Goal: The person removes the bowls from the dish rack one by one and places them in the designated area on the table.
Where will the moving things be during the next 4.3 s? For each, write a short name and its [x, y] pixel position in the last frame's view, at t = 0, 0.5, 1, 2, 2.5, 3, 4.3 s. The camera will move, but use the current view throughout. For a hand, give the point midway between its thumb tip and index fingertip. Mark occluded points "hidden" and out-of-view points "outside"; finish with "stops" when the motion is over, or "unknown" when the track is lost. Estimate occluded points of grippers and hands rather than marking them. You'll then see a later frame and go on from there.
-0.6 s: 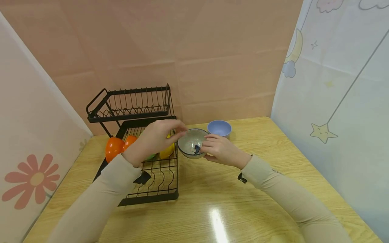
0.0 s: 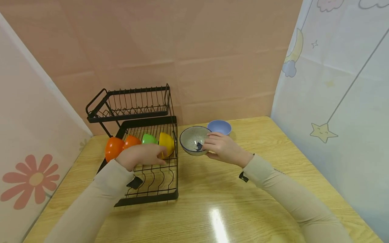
gray ceramic bowl with dark rim: [196, 140] [198, 140] [199, 139] [213, 112] [218, 112] [219, 121] [219, 128]
left hand: [169, 161] [168, 176] stops
right hand: [207, 153] [208, 152] [209, 151] [220, 124] [223, 123] [223, 129] [225, 137]

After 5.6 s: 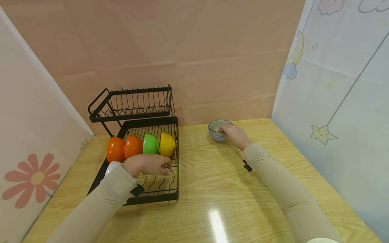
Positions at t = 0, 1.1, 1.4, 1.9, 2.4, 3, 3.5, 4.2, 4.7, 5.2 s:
left hand: [172, 175] [172, 174] [172, 174] [173, 174] [173, 175] [166, 162] [129, 144] [117, 166] [118, 164] [119, 163]
right hand: [223, 135] [223, 134] [221, 145] [216, 163] [213, 161] stops

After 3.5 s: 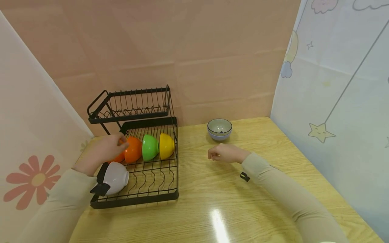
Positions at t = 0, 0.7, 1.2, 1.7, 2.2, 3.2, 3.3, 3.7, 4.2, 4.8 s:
white bowl: [115, 178] [115, 178] [115, 179] [115, 179] [119, 176] [167, 151] [172, 148] [184, 136] [191, 144] [193, 147]
left hand: [128, 145] [117, 166] [118, 164] [119, 163] [122, 159] [169, 156] [174, 156] [186, 153] [187, 159] [191, 163]

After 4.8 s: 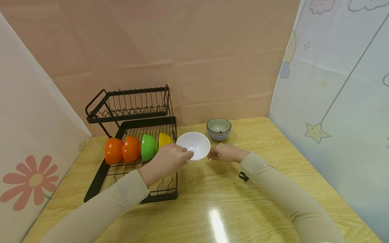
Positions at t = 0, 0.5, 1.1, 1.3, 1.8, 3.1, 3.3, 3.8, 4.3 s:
right hand: [214, 160] [213, 159] [215, 148] [218, 134] [209, 126] [200, 157] stops

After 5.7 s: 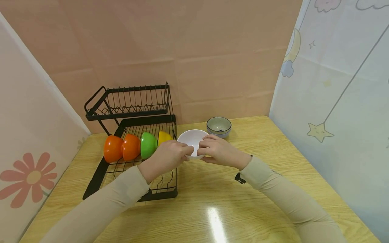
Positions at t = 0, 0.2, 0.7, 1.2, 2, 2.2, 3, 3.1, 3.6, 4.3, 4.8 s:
white bowl: [193, 144] [194, 144] [195, 144] [194, 142] [195, 143] [197, 140] [191, 133] [191, 136] [193, 142] stops
left hand: [192, 160] [191, 160] [192, 152] [174, 136] [171, 166] stops
right hand: [203, 159] [203, 159] [204, 158] [204, 159] [204, 158] [205, 155] [196, 144] [195, 146] [196, 151] [198, 152] [200, 154]

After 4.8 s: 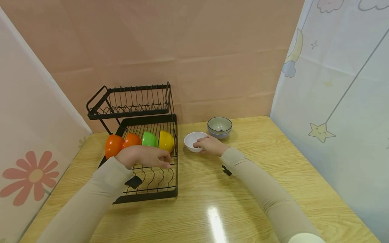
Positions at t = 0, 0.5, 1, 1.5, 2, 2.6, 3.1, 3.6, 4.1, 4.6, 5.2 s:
left hand: [173, 167] [172, 168] [172, 168] [174, 168] [175, 168] [175, 169] [174, 169] [170, 147] [163, 137] [164, 138] [166, 141]
right hand: [201, 154] [202, 154] [202, 154] [202, 142] [220, 140] [230, 150] [230, 152] stops

